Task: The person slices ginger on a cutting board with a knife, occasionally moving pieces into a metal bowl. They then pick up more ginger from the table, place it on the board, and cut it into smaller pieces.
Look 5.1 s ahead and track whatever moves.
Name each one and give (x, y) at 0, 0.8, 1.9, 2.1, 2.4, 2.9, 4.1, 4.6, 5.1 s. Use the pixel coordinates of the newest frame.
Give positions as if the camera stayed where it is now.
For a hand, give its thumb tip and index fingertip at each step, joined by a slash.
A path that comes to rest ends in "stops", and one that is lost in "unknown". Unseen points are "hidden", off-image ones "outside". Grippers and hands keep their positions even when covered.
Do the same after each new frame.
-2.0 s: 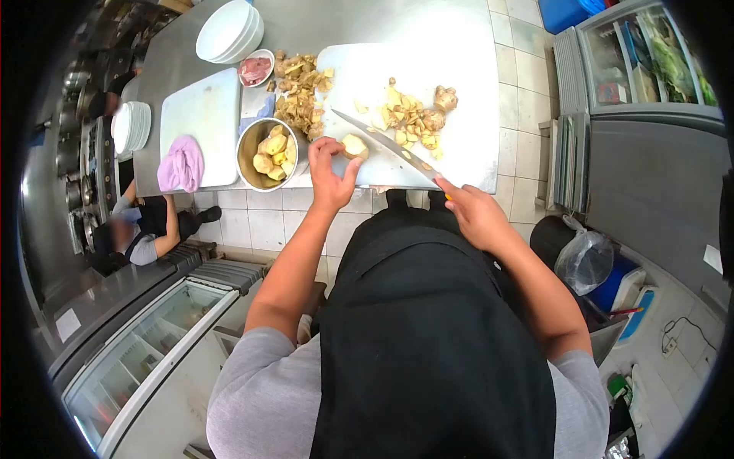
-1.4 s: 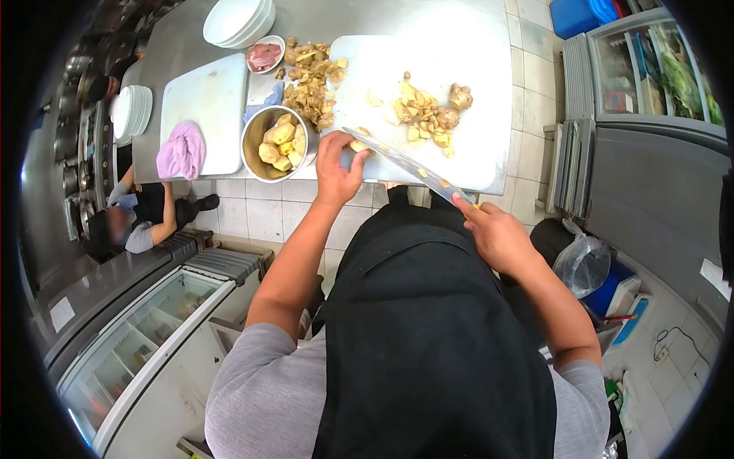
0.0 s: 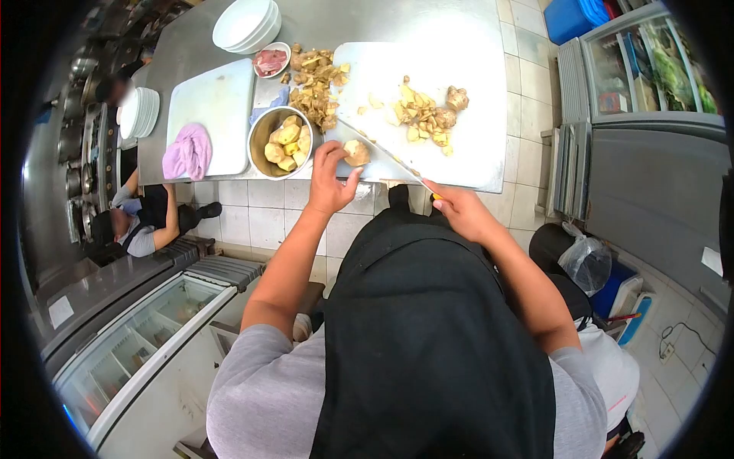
long knife with yellow handle: (398, 162) (397, 165) (424, 167) (425, 167) (428, 167) (401, 143) (419, 170) (389, 142) (414, 173)
large partly peeled ginger piece: (356, 153) (357, 154) (363, 133) (364, 133) (364, 133) (364, 138) (359, 144) (365, 144) (361, 151)
left hand: (358, 168)/(348, 152) (357, 166)/(349, 151) (372, 141)/(362, 127) (371, 141)/(362, 128) (371, 141)/(362, 127) (367, 150)/(358, 133) (367, 151)/(355, 134) (367, 157)/(357, 138) (365, 161)/(357, 144)
right hand: (435, 205)/(423, 179) (434, 205)/(423, 181) (466, 223)/(457, 195) (466, 223)/(457, 194) (467, 224)/(457, 195) (434, 195)/(426, 169) (464, 226)/(452, 197) (424, 190)/(416, 162) (463, 226)/(449, 195)

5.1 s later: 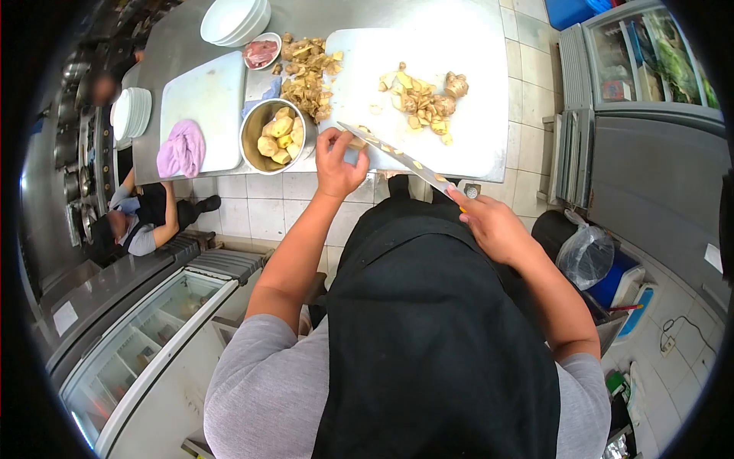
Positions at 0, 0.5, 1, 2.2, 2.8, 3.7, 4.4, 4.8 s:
long knife with yellow handle: (412, 164) (391, 149) (399, 159) (418, 164) (398, 138) (415, 162) (395, 145) (411, 175)
right hand: (463, 219)/(449, 187) (438, 199)/(425, 169) (449, 213)/(436, 182) (468, 223)/(456, 192) (441, 188)/(430, 163) (462, 213)/(450, 186) (441, 197)/(429, 171) (467, 227)/(454, 199)

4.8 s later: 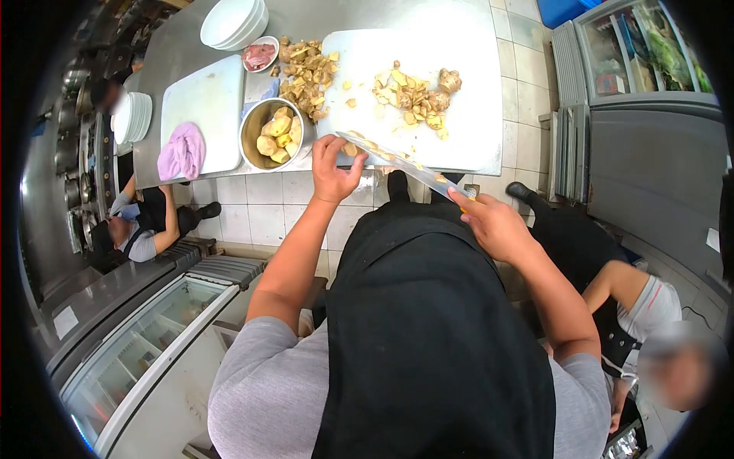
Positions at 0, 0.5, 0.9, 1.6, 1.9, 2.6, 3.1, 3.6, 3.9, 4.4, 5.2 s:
long knife with yellow handle: (408, 168) (394, 151) (409, 140) (418, 166) (387, 139) (415, 164) (389, 139) (413, 163) (384, 141) (395, 150) (393, 138)
large partly peeled ginger piece: (350, 148) (354, 141) (359, 136) (354, 140) (362, 137) (360, 144) (364, 139) (365, 148) (363, 145) (365, 145) (282, 153)
left hand: (361, 156)/(344, 140) (366, 153)/(346, 138) (365, 145)/(352, 131) (364, 144)/(355, 132) (363, 147)/(356, 134) (361, 152)/(356, 137) (360, 152)/(357, 139) (361, 158)/(362, 142) (364, 158)/(361, 143) (365, 158)/(360, 143) (284, 160)/(275, 138)
right hand: (466, 217)/(451, 190) (434, 195)/(423, 171) (454, 196)/(445, 169) (466, 219)/(454, 191) (430, 185)/(417, 161) (468, 217)/(454, 188) (431, 183)/(418, 161) (464, 214)/(451, 186) (428, 187)/(415, 158) (444, 196)/(429, 171) (436, 183)/(426, 165)

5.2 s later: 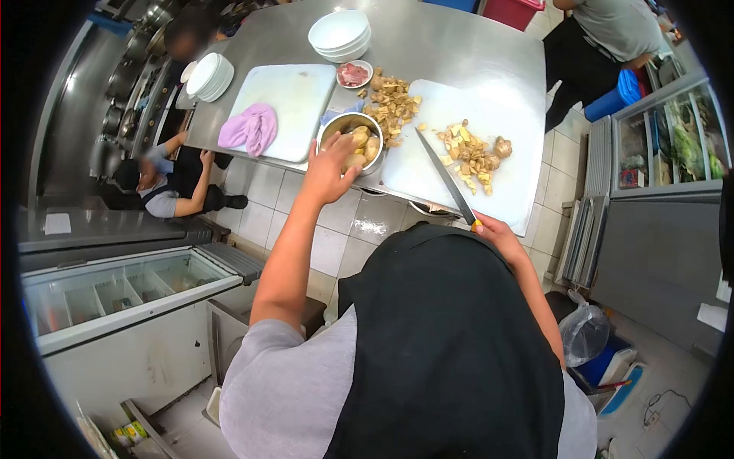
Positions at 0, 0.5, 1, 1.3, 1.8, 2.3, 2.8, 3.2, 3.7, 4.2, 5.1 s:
long knife with yellow handle: (448, 181) (454, 191) (458, 193) (459, 194) (454, 186) (455, 195) (460, 202) (438, 170) (458, 197) (441, 176) (456, 201)
knobby ginger piece: (501, 147) (501, 147) (500, 133) (460, 125) (430, 158) (427, 167) (424, 167) (426, 169) (422, 172) (425, 170) (411, 172)
left hand: (358, 167)/(355, 146) (482, 148)/(480, 132) (499, 130)/(499, 130) (445, 119)/(459, 119) (423, 167)/(425, 151) (428, 175)/(424, 165) (427, 176)/(424, 165) (426, 175)/(424, 166) (421, 177)/(424, 167) (420, 179)/(423, 168) (413, 179)/(408, 166)
right hand: (474, 227)/(468, 211) (471, 227)/(464, 209) (476, 226)/(469, 214) (478, 227)/(470, 214) (474, 230)/(468, 217) (481, 250)/(481, 226) (488, 258)/(485, 234) (461, 216)/(456, 200) (493, 253)/(488, 228) (465, 215)/(460, 194) (493, 255)/(487, 232)

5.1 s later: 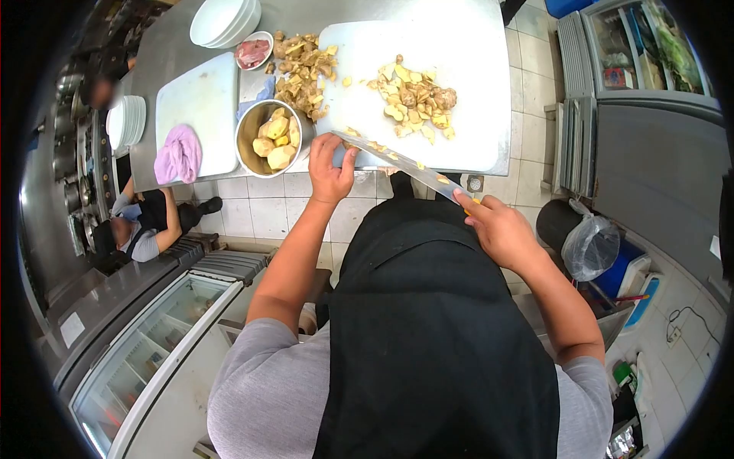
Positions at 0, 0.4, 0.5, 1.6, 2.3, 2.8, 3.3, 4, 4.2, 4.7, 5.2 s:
long knife with yellow handle: (408, 166) (403, 164) (390, 151) (420, 161) (417, 161) (390, 139) (414, 160) (407, 159) (412, 168) (394, 148) (406, 165)
knobby ginger piece: (349, 142) (352, 146) (352, 143) (359, 131) (356, 135) (358, 131) (355, 138) (354, 141) (354, 147) (351, 138) (352, 145)
left hand: (353, 150)/(342, 138) (352, 153)/(345, 139) (353, 154)/(345, 140) (355, 137)/(354, 127) (354, 143)/(355, 131) (352, 143)/(352, 132) (358, 143)/(351, 134) (354, 149)/(348, 137) stops
right hand: (469, 222)/(457, 195) (461, 216)/(449, 189) (445, 201)/(433, 175) (473, 222)/(462, 194) (470, 217)/(460, 188) (435, 186)/(424, 160) (471, 215)/(459, 190) (464, 213)/(452, 185) (471, 222)/(458, 194) (450, 199)/(438, 172) (467, 218)/(455, 190)

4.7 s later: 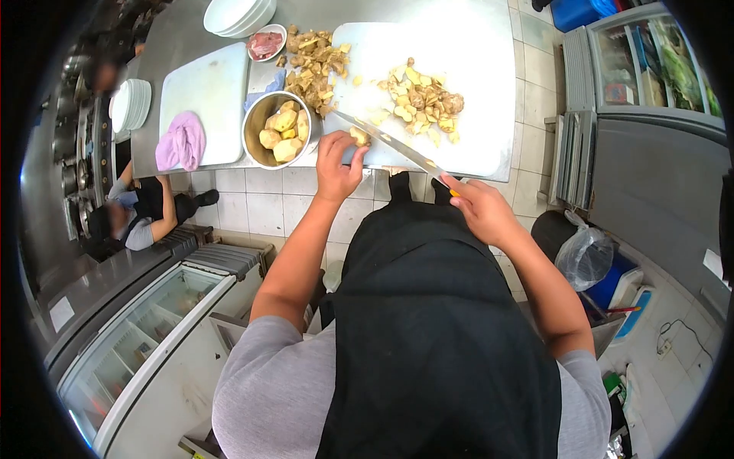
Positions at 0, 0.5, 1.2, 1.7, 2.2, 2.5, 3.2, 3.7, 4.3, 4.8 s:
long knife with yellow handle: (401, 148) (413, 165) (419, 147) (421, 165) (423, 170) (397, 149) (418, 164) (401, 149) (414, 163) (399, 152)
right hand: (453, 201)/(443, 174) (469, 219)/(459, 192) (454, 203)/(445, 178) (471, 222)/(459, 193) (474, 227)/(461, 198) (439, 200)/(427, 171) (469, 223)/(456, 192) (449, 202)/(435, 174) (471, 221)/(456, 191) (444, 203)/(430, 174)

